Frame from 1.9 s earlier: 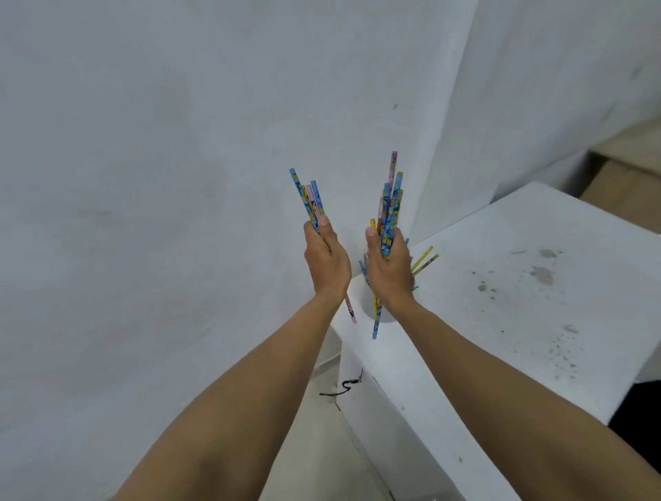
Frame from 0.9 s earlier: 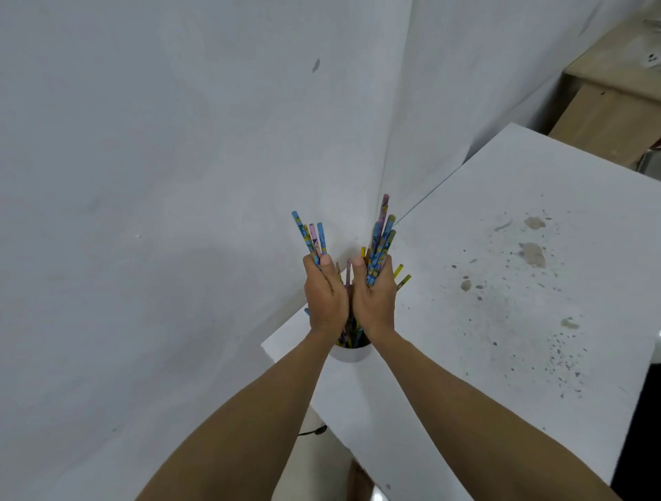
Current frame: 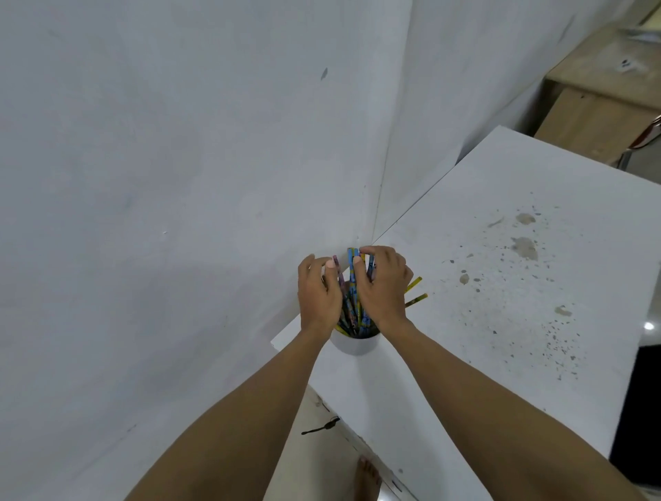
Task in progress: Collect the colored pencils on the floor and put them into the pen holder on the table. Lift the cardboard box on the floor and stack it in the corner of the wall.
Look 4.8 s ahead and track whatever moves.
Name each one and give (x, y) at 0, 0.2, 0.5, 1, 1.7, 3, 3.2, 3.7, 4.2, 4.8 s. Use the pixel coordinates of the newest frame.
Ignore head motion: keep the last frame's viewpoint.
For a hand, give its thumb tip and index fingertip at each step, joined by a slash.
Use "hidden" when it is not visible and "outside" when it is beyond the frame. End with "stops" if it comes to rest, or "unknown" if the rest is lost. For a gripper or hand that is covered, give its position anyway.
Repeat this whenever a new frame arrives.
left hand: (328, 264)/(336, 263) (329, 267)/(328, 255) (326, 273)/(314, 260) (339, 249)/(347, 246) (335, 246)/(340, 251) outside outside outside outside outside
right hand: (360, 258)/(361, 252) (368, 259)/(373, 250) (393, 273)/(413, 262) (364, 249)/(376, 234) (360, 244)/(356, 240) outside outside outside outside outside

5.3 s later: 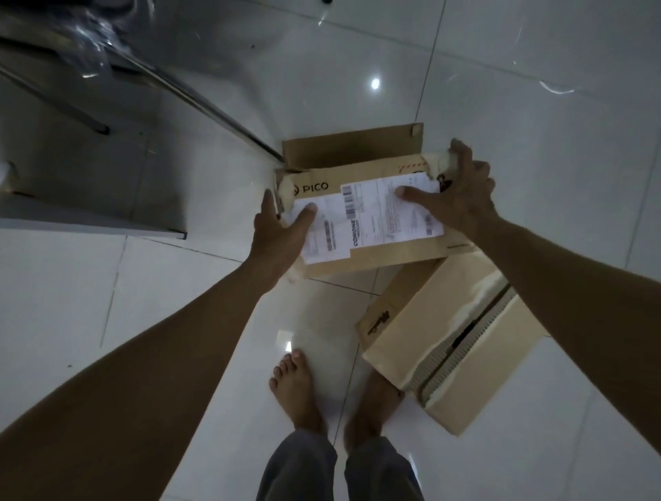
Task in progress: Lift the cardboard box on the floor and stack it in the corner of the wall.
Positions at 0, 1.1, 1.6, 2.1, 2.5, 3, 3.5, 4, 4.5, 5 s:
cardboard box with shipping label and marker writing: (367, 207) (339, 273) (325, 267) (306, 315) outside hidden hidden hidden hidden hidden
left hand: (314, 205)/(274, 185) (288, 296)/(232, 277) (277, 290)/(247, 283) (243, 359)/(190, 330) outside unknown
right hand: (400, 188)/(453, 143) (374, 197)/(400, 162) (349, 238)/(367, 195) (367, 311)/(402, 228) outside/(549, 416) unknown

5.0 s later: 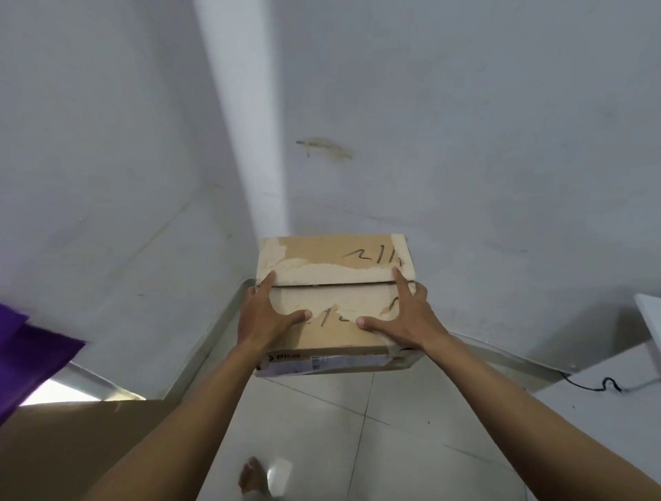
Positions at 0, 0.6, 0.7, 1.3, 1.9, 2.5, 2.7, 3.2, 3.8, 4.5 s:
cardboard box with shipping label and marker writing: (336, 300) (303, 278) (299, 281) (289, 305) (286, 319) (282, 329) (278, 328) (269, 318) stops
left hand: (312, 312)/(272, 272) (255, 262)/(235, 234) (250, 261)/(233, 234) (254, 275)/(242, 256) (254, 303)/(248, 286) (255, 324)/(250, 301) (257, 338)/(263, 308) (252, 321)/(260, 303) (275, 307)/(276, 299) (277, 253)/(279, 243)
right hand: (357, 322)/(396, 268) (287, 269)/(331, 243) (280, 271)/(325, 248) (283, 277)/(313, 264) (281, 301)/(300, 291) (279, 320)/(295, 309) (278, 318)/(295, 309) (275, 313)/(288, 306) (283, 308)/(285, 303) (290, 261)/(298, 245)

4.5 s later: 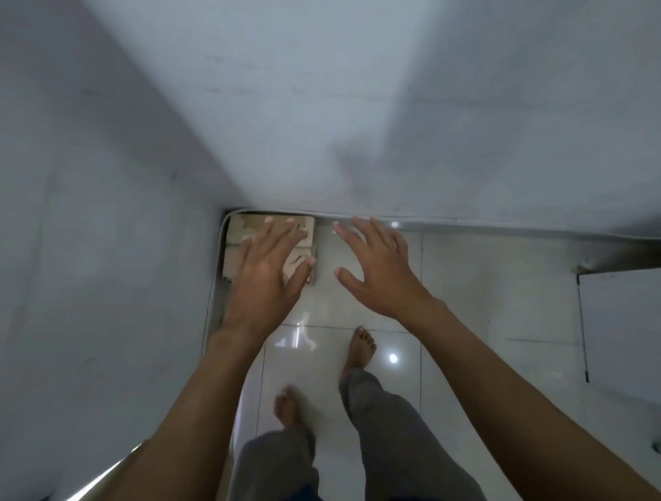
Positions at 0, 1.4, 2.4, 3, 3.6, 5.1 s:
left hand: (310, 261)/(304, 233) outside outside outside outside outside
right hand: (337, 264)/(340, 219) outside outside outside outside outside

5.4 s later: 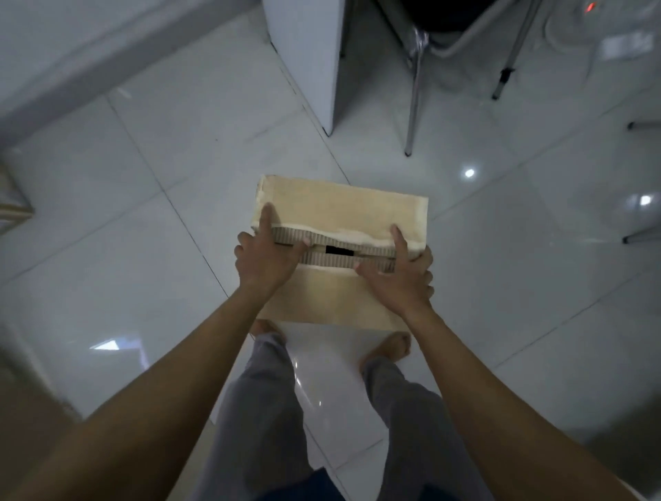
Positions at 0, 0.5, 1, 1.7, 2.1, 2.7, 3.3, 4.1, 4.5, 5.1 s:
plain cardboard box with torn corrugated seam: (341, 253) (116, 106) outside outside outside outside outside outside outside outside
left hand: (310, 237)/(265, 205) (22, 59)/outside outside outside outside outside outside outside outside outside
right hand: (353, 263)/(394, 225) (145, 148)/(213, 55) outside outside outside outside outside outside outside outside

